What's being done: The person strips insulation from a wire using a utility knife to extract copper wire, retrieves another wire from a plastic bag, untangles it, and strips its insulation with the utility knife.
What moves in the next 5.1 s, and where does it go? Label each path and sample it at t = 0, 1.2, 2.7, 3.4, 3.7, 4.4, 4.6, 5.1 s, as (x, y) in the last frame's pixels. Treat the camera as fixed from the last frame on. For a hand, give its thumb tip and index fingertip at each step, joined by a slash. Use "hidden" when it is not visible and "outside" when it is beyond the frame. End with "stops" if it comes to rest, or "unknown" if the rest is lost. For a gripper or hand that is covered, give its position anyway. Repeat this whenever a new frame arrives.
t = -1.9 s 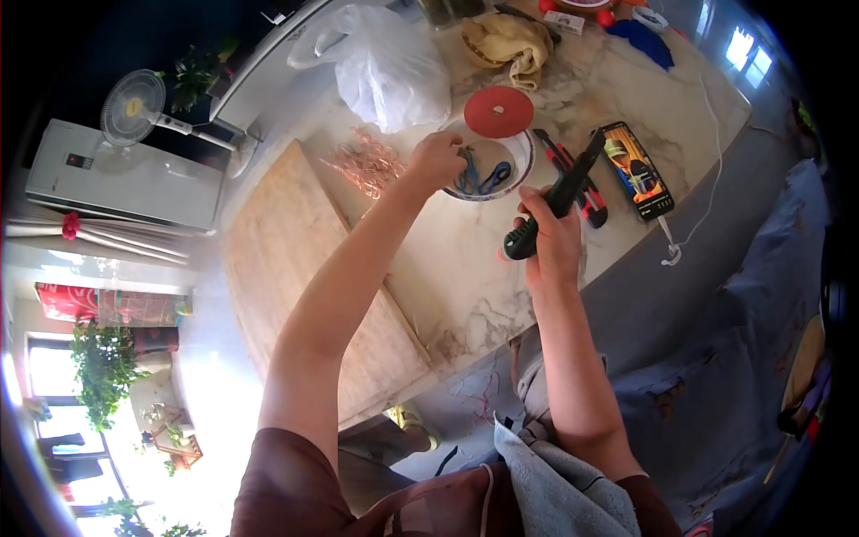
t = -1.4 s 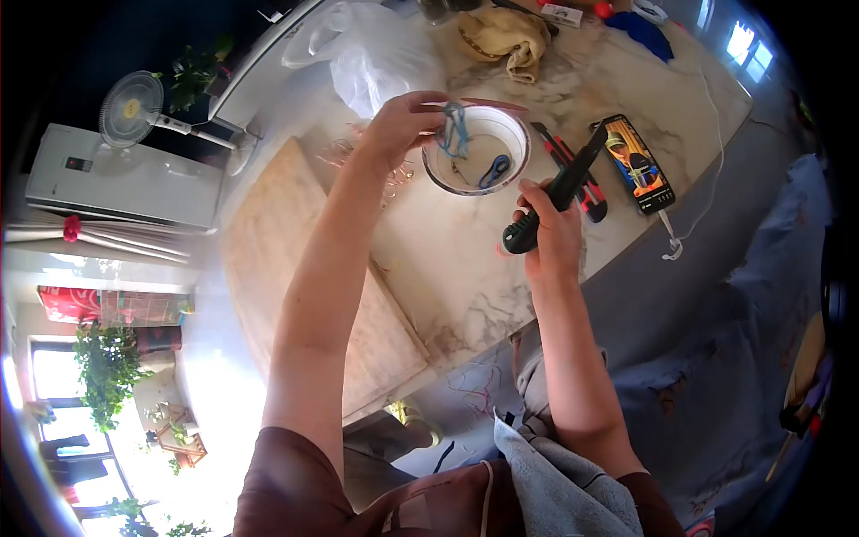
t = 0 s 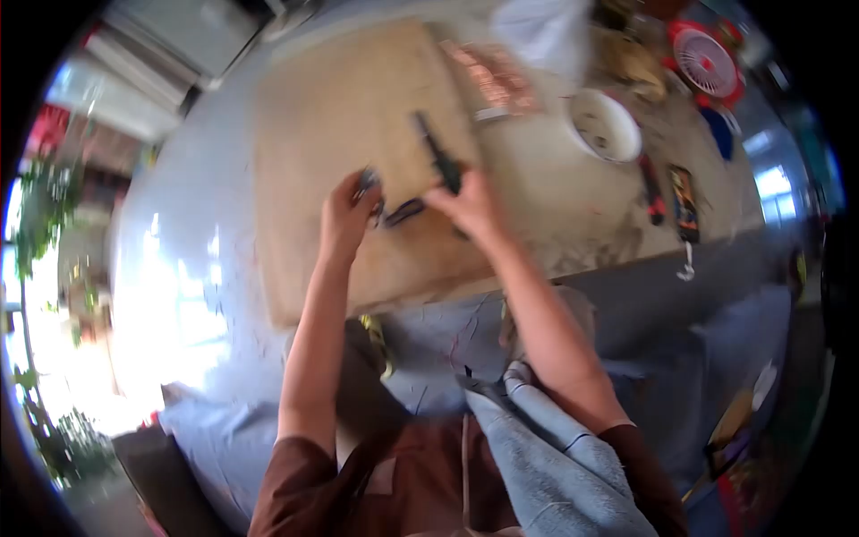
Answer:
green utility knife: (440, 158) (377, 179) stops
long light blue wire: (368, 188) (375, 170) (410, 204) (423, 224) (415, 182) (392, 234) (390, 203) (392, 196)
small dark blue wire coil: (403, 212) (367, 217) stops
left hand: (379, 189)/(375, 176) (369, 178)/(368, 171) (401, 210)/(408, 195) (384, 238)/(400, 209) (374, 198)/(379, 177) (341, 185)/(378, 202) (345, 173)/(379, 179) (344, 177)/(361, 183)
right hand: (429, 194)/(443, 183) (384, 183)/(383, 173) (409, 219)/(418, 207) (440, 222)/(438, 223) (436, 189)/(432, 195) (412, 240)/(397, 236) (417, 217)/(405, 211) (416, 215)/(407, 196)

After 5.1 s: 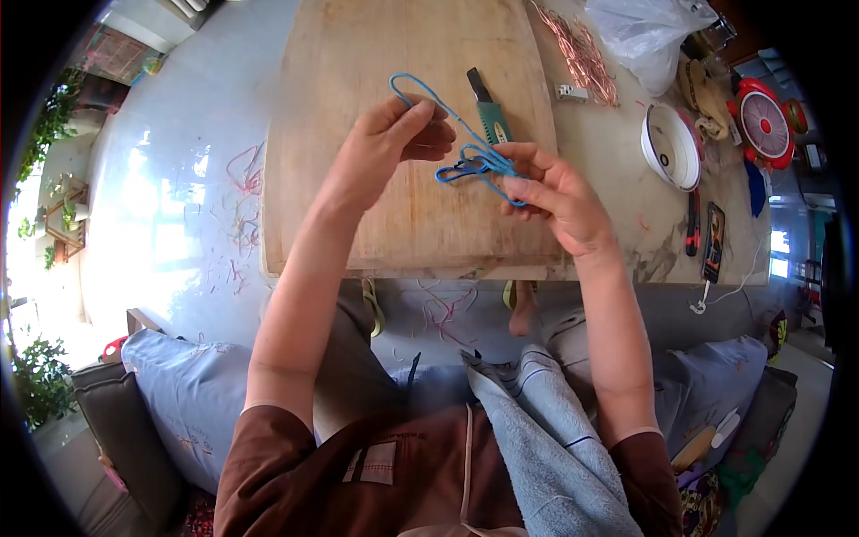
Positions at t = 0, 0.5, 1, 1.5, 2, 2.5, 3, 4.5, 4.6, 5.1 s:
long light blue wire: (483, 150) (497, 135) (541, 167) (549, 142) (530, 140) (504, 152) (497, 146) (503, 166) (502, 166) (502, 210)
left hand: (425, 108)/(440, 121) (407, 103)/(412, 87) (434, 191)/(448, 170) (462, 157)/(466, 141) (498, 175)/(500, 160) (502, 162)/(503, 143) (493, 152)/(490, 137) (491, 190)/(494, 171) (499, 173)/(503, 157) (472, 230)/(492, 215)
right hand: (515, 183)/(499, 155) (546, 161)/(528, 139) (596, 167)/(576, 146) (576, 150)/(565, 122) (547, 144)/(540, 146) (517, 161)/(509, 157) (505, 173)/(503, 159) (536, 196)/(530, 195) (533, 186)/(528, 189) (531, 222)/(534, 222)

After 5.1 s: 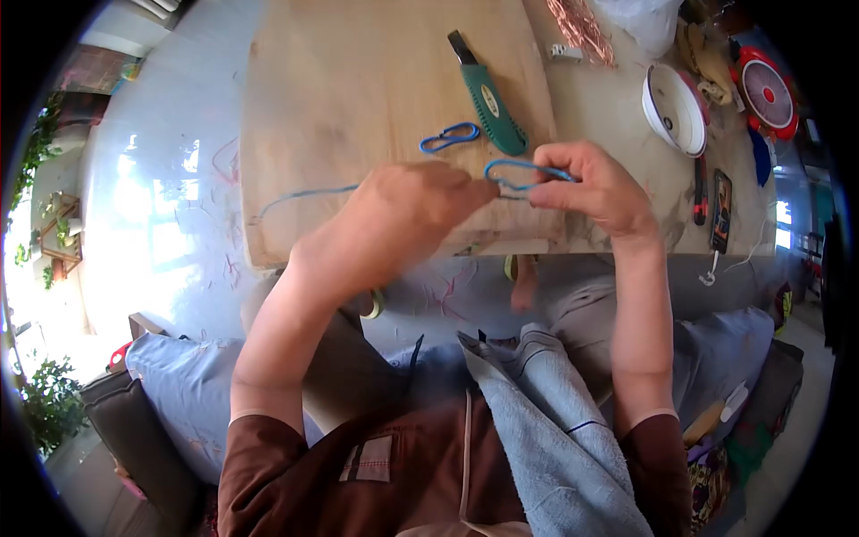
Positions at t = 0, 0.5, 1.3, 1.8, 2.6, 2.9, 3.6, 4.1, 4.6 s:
long light blue wire: (494, 180) (462, 157) (462, 124) (441, 156) (484, 179) (507, 165) (538, 124) (496, 92) (500, 86)
left hand: (462, 204)/(483, 186) (448, 168)/(448, 154) (412, 142)/(416, 130) (401, 156)/(415, 142) (449, 181)/(458, 163) (478, 173)/(482, 164) (519, 148)/(517, 137) (461, 117)/(467, 99) (473, 95)/(477, 88)
right hand: (528, 192)/(532, 192) (498, 151)/(494, 176) (563, 72)/(560, 72) (521, 156)/(519, 141) (617, 88)/(580, 70) (625, 80)/(588, 92) (695, 67)/(677, 98) (699, 57)/(647, 85) (699, 63)/(663, 87)

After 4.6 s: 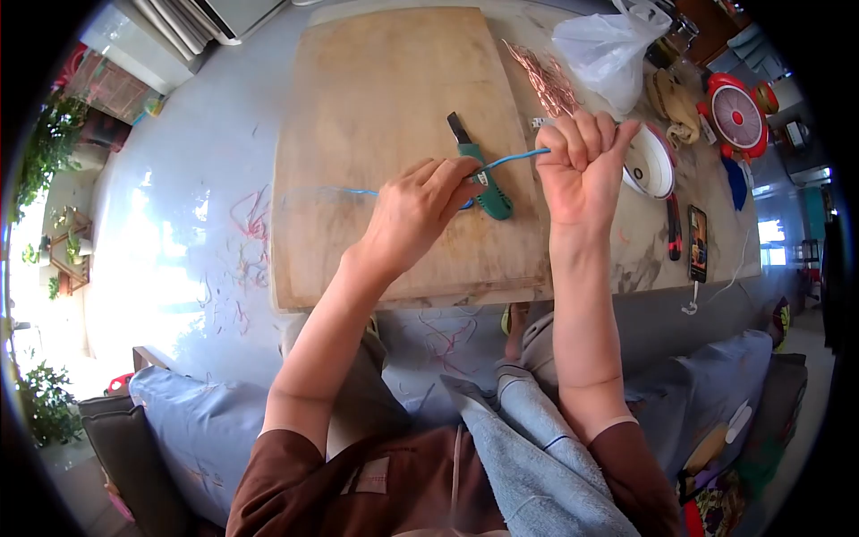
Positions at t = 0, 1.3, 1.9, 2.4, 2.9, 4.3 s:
green utility knife: (475, 166) (470, 159) (457, 193) (468, 192) (509, 301) (480, 309)
long light blue wire: (483, 168) (395, 174) (404, 205) (402, 193) (401, 201) (432, 214)
left hand: (464, 175)/(467, 169) (403, 214)/(411, 205) (353, 208)/(356, 207) (384, 305)/(370, 302) (425, 309)/(439, 306) (441, 301)/(457, 309)
right hand: (637, 120)/(605, 150) (475, 190)/(479, 153) (460, 207)/(451, 197) (483, 217)/(459, 187) (511, 322)/(509, 296) (477, 324)/(472, 307)

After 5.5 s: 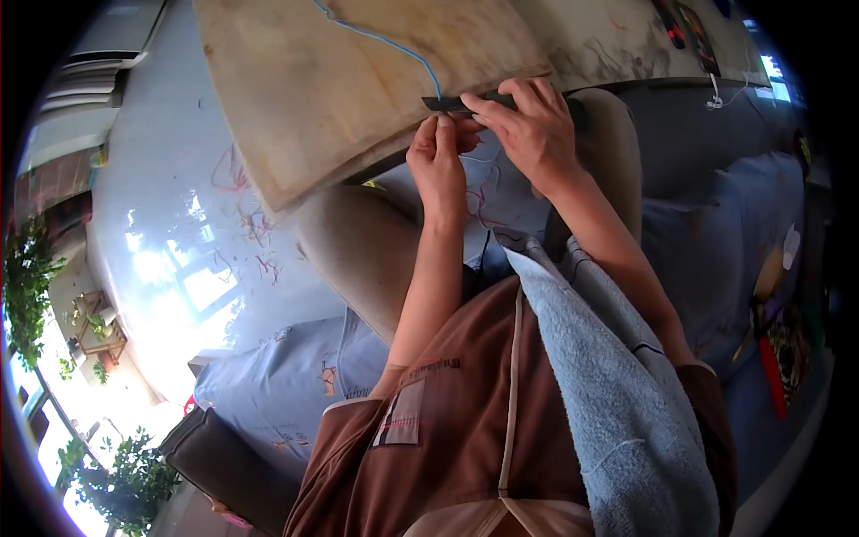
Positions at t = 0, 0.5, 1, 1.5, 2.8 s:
green utility knife: (486, 103) (492, 103) (484, 98) (526, 90) (491, 114)
right hand: (495, 117)/(476, 99) (495, 115)/(482, 97) (487, 111)/(472, 92) (500, 89)/(498, 75) (491, 124)/(483, 108)

